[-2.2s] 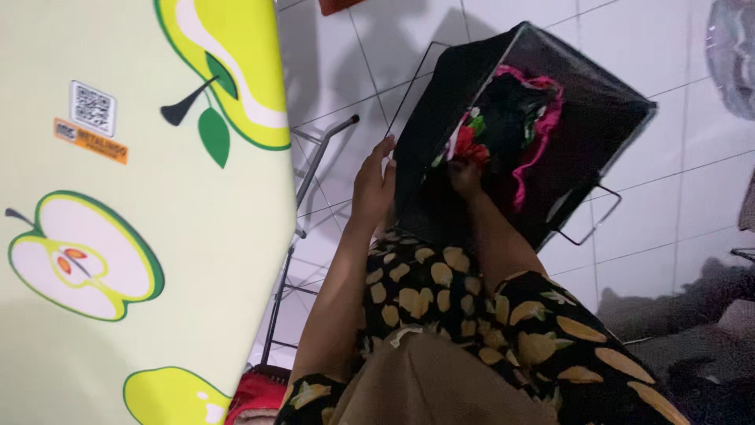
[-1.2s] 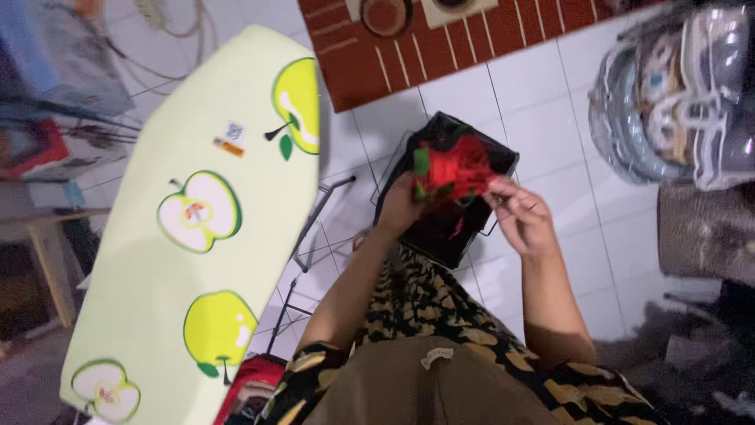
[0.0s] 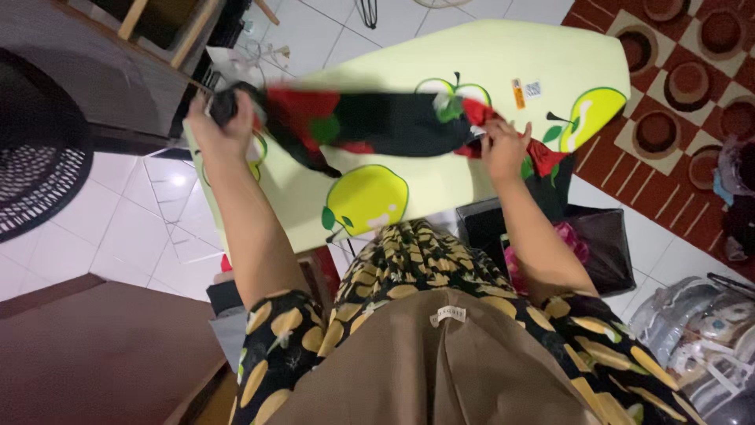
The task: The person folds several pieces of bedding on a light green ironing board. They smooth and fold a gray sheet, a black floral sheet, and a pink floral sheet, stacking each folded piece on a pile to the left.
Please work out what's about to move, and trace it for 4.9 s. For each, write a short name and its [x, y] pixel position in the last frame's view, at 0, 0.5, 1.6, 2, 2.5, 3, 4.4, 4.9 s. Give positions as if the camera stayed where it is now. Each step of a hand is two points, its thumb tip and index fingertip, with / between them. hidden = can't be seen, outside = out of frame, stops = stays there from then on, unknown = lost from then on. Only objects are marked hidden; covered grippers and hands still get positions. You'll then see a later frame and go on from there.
black pillowcase with red roses: [389, 124] [382, 146] [388, 113] [382, 126] [373, 127] [372, 138] [329, 166] [342, 152]
left hand: [204, 92]/[224, 90] [402, 143]/[406, 120] [239, 177]/[242, 173] [330, 205]/[332, 179] [402, 192]/[405, 183] [419, 176]/[421, 145] [172, 195]/[169, 180] [183, 210]/[182, 209]
right hand: [485, 137]/[484, 128] [444, 155]/[454, 133] [556, 144]/[568, 135] [547, 172]/[563, 147] [555, 143]/[572, 140] [439, 156]/[442, 128] [289, 189]/[277, 165] [255, 161]/[249, 150]

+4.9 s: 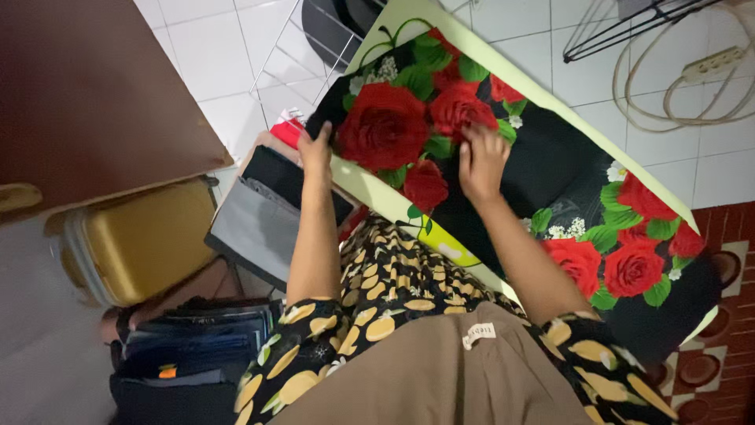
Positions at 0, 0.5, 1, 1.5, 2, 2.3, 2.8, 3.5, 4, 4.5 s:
black pillowcase with red roses: [525, 177] [494, 173] [530, 157] [559, 177] [588, 174] [627, 189] [629, 172] [735, 183] stops
left hand: [327, 124]/[321, 119] [335, 137]/[325, 125] [341, 132]/[311, 121] [487, 218]/[501, 183] [601, 255]/[634, 226] [603, 242]/[610, 216] [603, 194]/[586, 176] [609, 198]/[612, 152] [617, 149]/[629, 101] [632, 180]/[620, 129]
right hand: [466, 144]/[467, 128] [420, 52]/[435, 37] [460, 50]/[448, 1] [598, 234]/[620, 210] outside outside [664, 253]/[695, 235] [623, 278]/[641, 258] [638, 277]/[648, 263] [633, 284]/[642, 257]

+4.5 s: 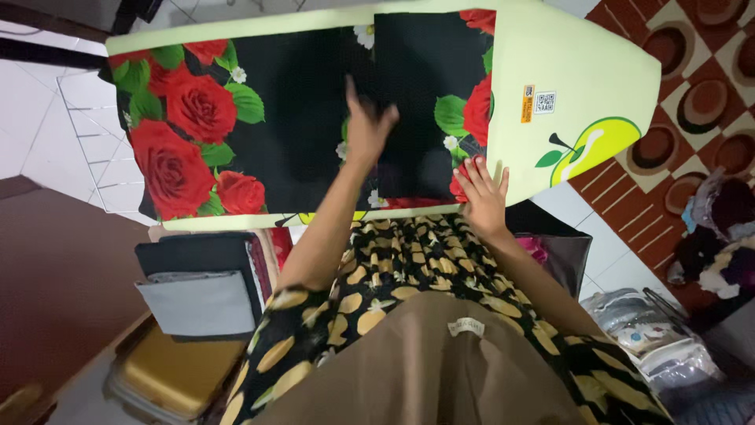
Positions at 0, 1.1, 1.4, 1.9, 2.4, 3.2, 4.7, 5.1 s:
black pillowcase with red roses: [307, 118] [307, 118] [275, 149] [311, 167] [329, 174] [342, 132] [369, 156] [296, 182]
left hand: [393, 112]/[344, 78] [430, 195]/[427, 168] [467, 212]/[455, 212] [504, 219]/[495, 224] [441, 206]/[443, 210] [386, 174]/[384, 181] [428, 189]/[409, 150] [350, 170]/[385, 161]
right hand: [469, 196]/[456, 170] [434, 135]/[435, 100] [464, 115]/[486, 90] [541, 99]/[546, 98] [467, 72]/[478, 55] [452, 204]/[440, 168] [480, 172]/[487, 148] [366, 176]/[383, 115]

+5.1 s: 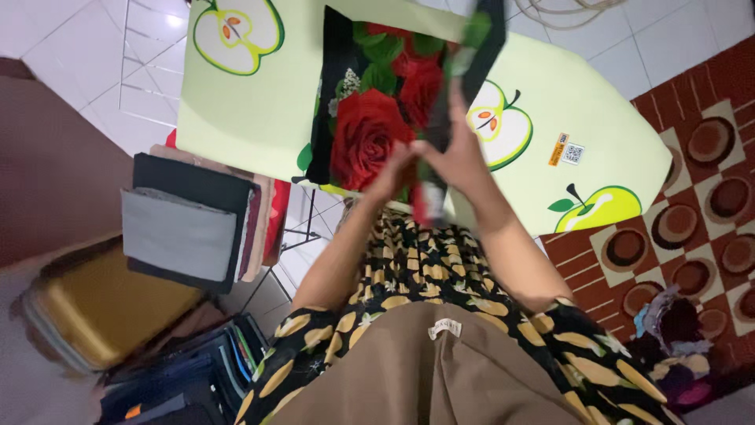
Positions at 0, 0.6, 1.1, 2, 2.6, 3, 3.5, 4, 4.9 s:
black pillowcase with red roses: [401, 112] [360, 105] [318, 104] [257, 111] [302, 117] [302, 117] [421, 98] [489, 88] [466, 99]
left hand: [397, 142]/[429, 144] [299, 121]/[291, 113] [311, 160]/[303, 161] [289, 168]/[270, 157] [356, 169]/[342, 130] [355, 92]/[344, 56] [380, 68]/[374, 51] [390, 118]/[403, 111] [420, 116]/[417, 73]
right hand: [426, 144]/[456, 90] [398, 146]/[403, 115] [375, 133]/[379, 103] [311, 66]/[292, 39] [404, 109]/[414, 73] [428, 122]/[441, 87] [494, 71]/[509, 48] [576, 147]/[532, 148] [430, 138]/[431, 102]

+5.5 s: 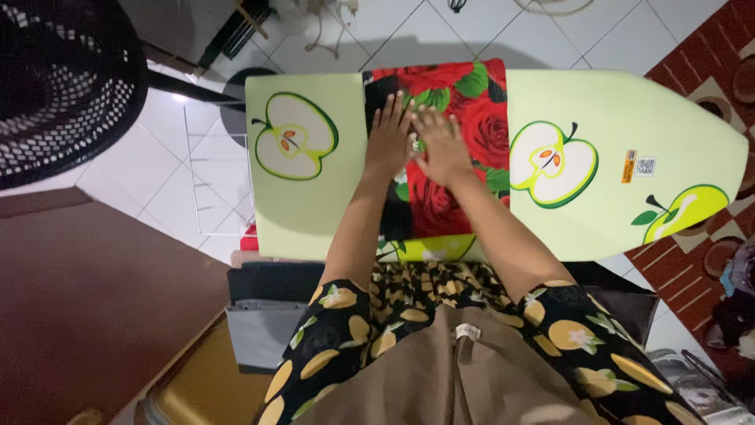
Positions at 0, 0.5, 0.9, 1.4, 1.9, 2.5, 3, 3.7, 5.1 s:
black pillowcase with red roses: [439, 148] [439, 148] [445, 150] [444, 157] [449, 144] [431, 159] [413, 151] [289, 291] [234, 293]
left hand: [414, 135]/[412, 101] [385, 181]/[395, 154] [377, 204]/[408, 176] [386, 187]/[386, 177] [389, 158]/[385, 161] [426, 167]/[415, 134] [359, 171]/[338, 155] [225, 338]/[231, 334] [270, 297]/[240, 273]
right hand: [419, 148]/[422, 111] [499, 172]/[487, 144] [512, 195]/[487, 175] [525, 181]/[509, 170] [513, 140]/[517, 143] [434, 162]/[435, 131] [454, 156]/[473, 128] [324, 294]/[314, 276] [322, 273]/[320, 286]

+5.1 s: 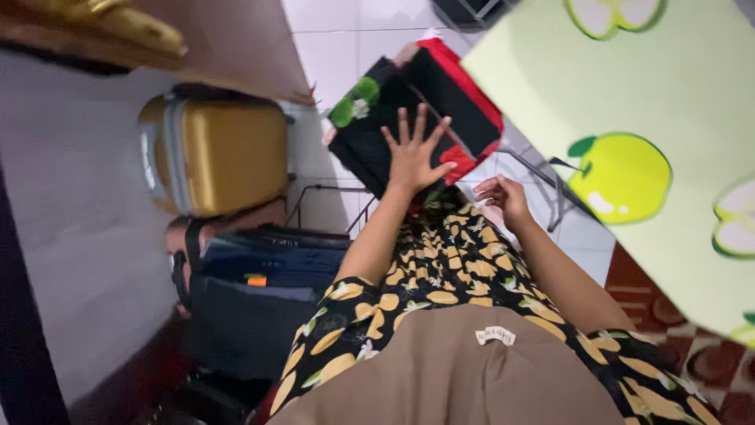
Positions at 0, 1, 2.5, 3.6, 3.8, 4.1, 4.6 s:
black pillowcase with red roses: [395, 136] [334, 72] stops
pink floral pillowcase: outside outside outside outside outside outside [709, 80]
left hand: [455, 165]/[445, 119] [637, 209]/[654, 200] outside outside outside outside [481, 85]/[471, 88]
right hand: [499, 177]/[484, 188] [626, 277]/[621, 271] outside outside outside [649, 150]/[666, 135] [697, 172]/[708, 162]

